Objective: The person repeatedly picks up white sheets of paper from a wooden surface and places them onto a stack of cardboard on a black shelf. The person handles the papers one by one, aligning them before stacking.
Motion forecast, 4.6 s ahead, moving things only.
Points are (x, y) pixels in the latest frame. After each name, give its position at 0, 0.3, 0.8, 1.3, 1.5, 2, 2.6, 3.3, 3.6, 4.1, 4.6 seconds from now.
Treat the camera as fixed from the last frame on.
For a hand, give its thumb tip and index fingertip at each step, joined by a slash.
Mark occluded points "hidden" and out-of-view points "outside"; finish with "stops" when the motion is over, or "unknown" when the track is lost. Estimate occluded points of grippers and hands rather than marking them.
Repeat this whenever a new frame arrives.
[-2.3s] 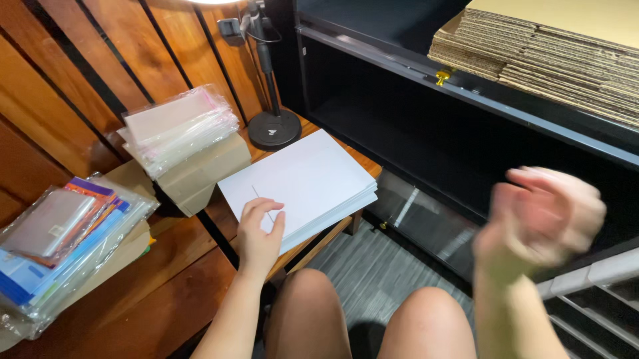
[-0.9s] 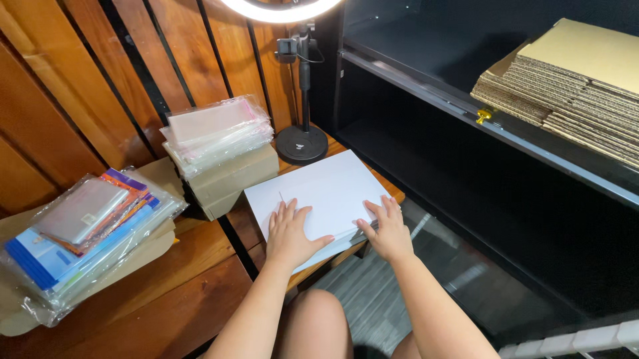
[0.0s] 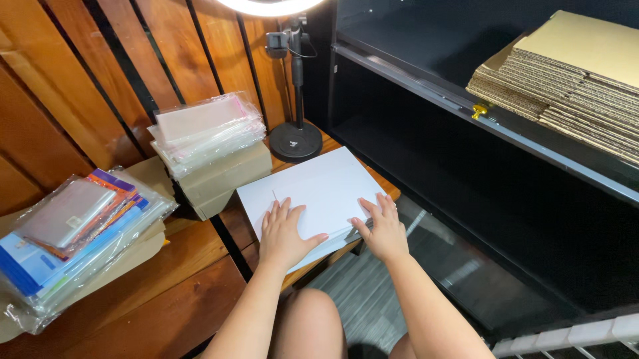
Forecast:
left hand: (328, 236)/(303, 208) (321, 223)/(294, 205) (314, 224)/(292, 206) (314, 224)/(292, 206) (312, 222)/(289, 205) (311, 223)/(291, 206) (306, 224)/(284, 210) (319, 243)/(292, 214) (316, 243)/(289, 212) (304, 230)/(286, 215) (302, 231)/(280, 216)
right hand: (352, 218)/(361, 202) (353, 217)/(361, 202) (353, 218)/(361, 202) (353, 217)/(361, 201) (352, 217)/(361, 202) (351, 217)/(360, 201) (359, 216)/(371, 204) (373, 215)/(377, 209) (370, 223)/(375, 212) (384, 219)/(387, 208) (383, 213)/(386, 204)

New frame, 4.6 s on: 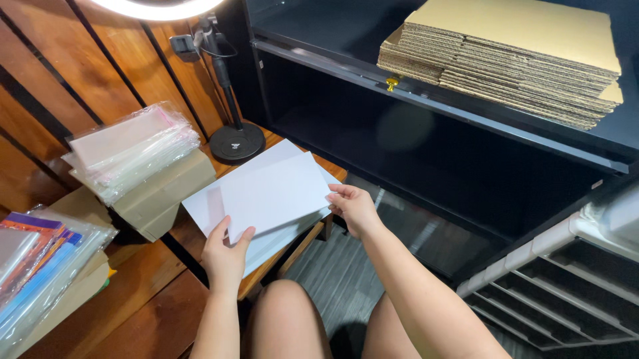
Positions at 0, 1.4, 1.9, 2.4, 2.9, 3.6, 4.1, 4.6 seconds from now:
small white paper sheet: (274, 194) (438, 10) outside (518, 20) (513, 23) (493, 30) stops
left hand: (252, 229)/(227, 220) (391, 57)/(365, 21) (467, 20)/outside (464, 32)/(459, 18) (456, 29)/(458, 23) (381, 97)/(379, 81) (250, 230)/(242, 221) (260, 269)/(228, 252)
right hand: (328, 196)/(330, 187) (502, 58)/(522, 39) (574, 45)/(594, 36) (566, 54)/(578, 49) (567, 55)/(575, 51) (568, 70)/(587, 64) (386, 165)/(385, 157) (323, 206)/(331, 187)

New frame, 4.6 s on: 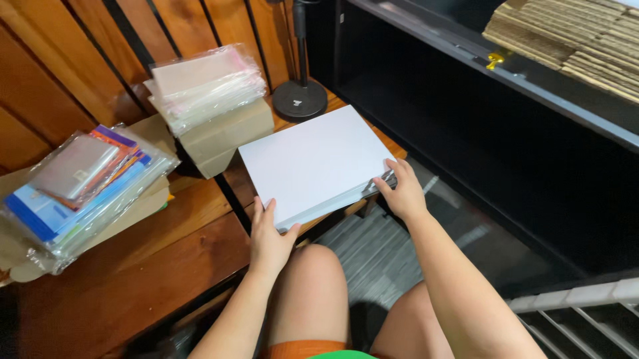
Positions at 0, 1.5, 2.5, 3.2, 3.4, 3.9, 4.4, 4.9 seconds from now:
large white paper sheet: (318, 164) (321, 163) (322, 163) (328, 159) (327, 158) (327, 158) (348, 143) (433, 58)
left hand: (298, 225)/(272, 202) (301, 217)/(275, 194) (298, 217)/(286, 201) (291, 206)/(255, 184) (295, 202)/(260, 182) (292, 203)/(258, 180) (288, 204)/(258, 172) (331, 138)/(297, 87)
right hand: (374, 180)/(387, 162) (385, 178)/(395, 165) (381, 184)/(390, 170) (402, 164)/(413, 152) (402, 166)/(408, 158) (403, 165)/(408, 156) (448, 152)/(454, 135) (609, 87)/(615, 65)

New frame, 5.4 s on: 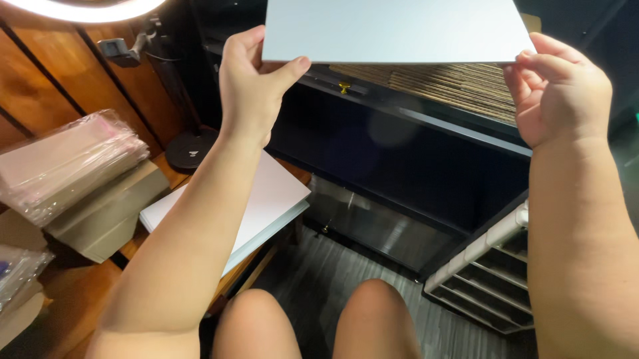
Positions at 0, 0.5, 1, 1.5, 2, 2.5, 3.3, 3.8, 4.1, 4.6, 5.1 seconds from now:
large white paper sheet: (394, 18) outside outside (473, 13) (472, 19) (472, 19) (381, 40) stops
large white paper sheet: (262, 197) (262, 197) (262, 197) (262, 197) (262, 197) (262, 197) (262, 197) (262, 197) (262, 197) (203, 217) (231, 202)
left hand: (308, 59)/(288, 29) (379, 23)/outside (377, 11)/outside (378, 24)/(361, 2) (377, 26)/(362, 10) (372, 29)/(362, 11) (268, 173)/(259, 161) (186, 257)/(170, 248) (183, 262)/(162, 253) (192, 255)/(170, 249) (212, 224)/(188, 224)
right hand: (520, 59)/(533, 38) (577, 47)/(597, 34) (552, 52)/(567, 41) (547, 54)/(561, 48) (531, 66)/(555, 58) (535, 65)/(557, 57) (393, 159)/(396, 151) (297, 209)/(302, 195) (289, 206)/(305, 188) (294, 202)/(309, 188) (315, 198)/(328, 192)

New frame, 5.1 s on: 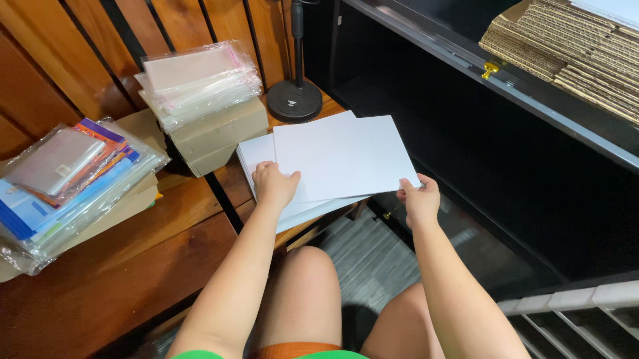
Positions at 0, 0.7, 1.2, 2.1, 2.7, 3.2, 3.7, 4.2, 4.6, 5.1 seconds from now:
large white paper sheet: (342, 159) (340, 153) (339, 154) (338, 152) (339, 149) (346, 144) (378, 110) (509, 22) outside outside
left hand: (298, 174)/(276, 167) (282, 172)/(272, 157) (282, 173)/(273, 157) (284, 171)/(276, 156) (282, 171)/(270, 155) (282, 174)/(270, 160) (261, 165)/(242, 127) (342, 100)/(308, 42) (470, 21)/outside outside
right hand: (404, 180)/(418, 178) (405, 181)/(413, 177) (404, 181)/(414, 175) (403, 179)/(413, 175) (406, 174)/(412, 172) (419, 157)/(425, 151) (476, 151)/(467, 134) outside outside outside

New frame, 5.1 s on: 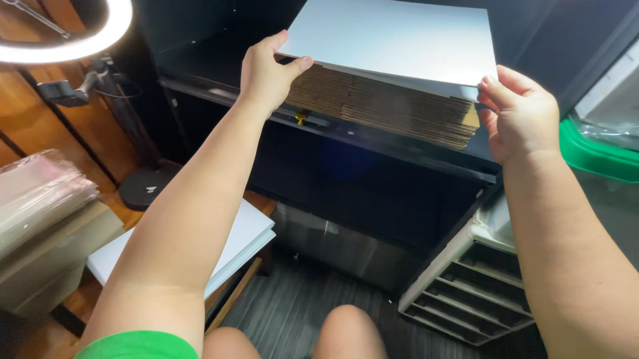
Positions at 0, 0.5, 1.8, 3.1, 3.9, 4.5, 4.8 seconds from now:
large white paper sheet: (391, 38) (402, 45) (393, 59) (392, 60) (386, 67) stops
left hand: (311, 59)/(284, 32) (330, 55)/(310, 32) (325, 61)/(307, 48) (302, 59)/(308, 55) (271, 130)/(269, 119) (151, 291)/(127, 283) (157, 292)/(126, 285)
right hand: (482, 78)/(487, 65) (479, 80)/(486, 74) (466, 97)/(475, 86) (473, 98)/(476, 94) (445, 127)/(445, 120) (290, 221)/(289, 207) (252, 235)/(253, 218)

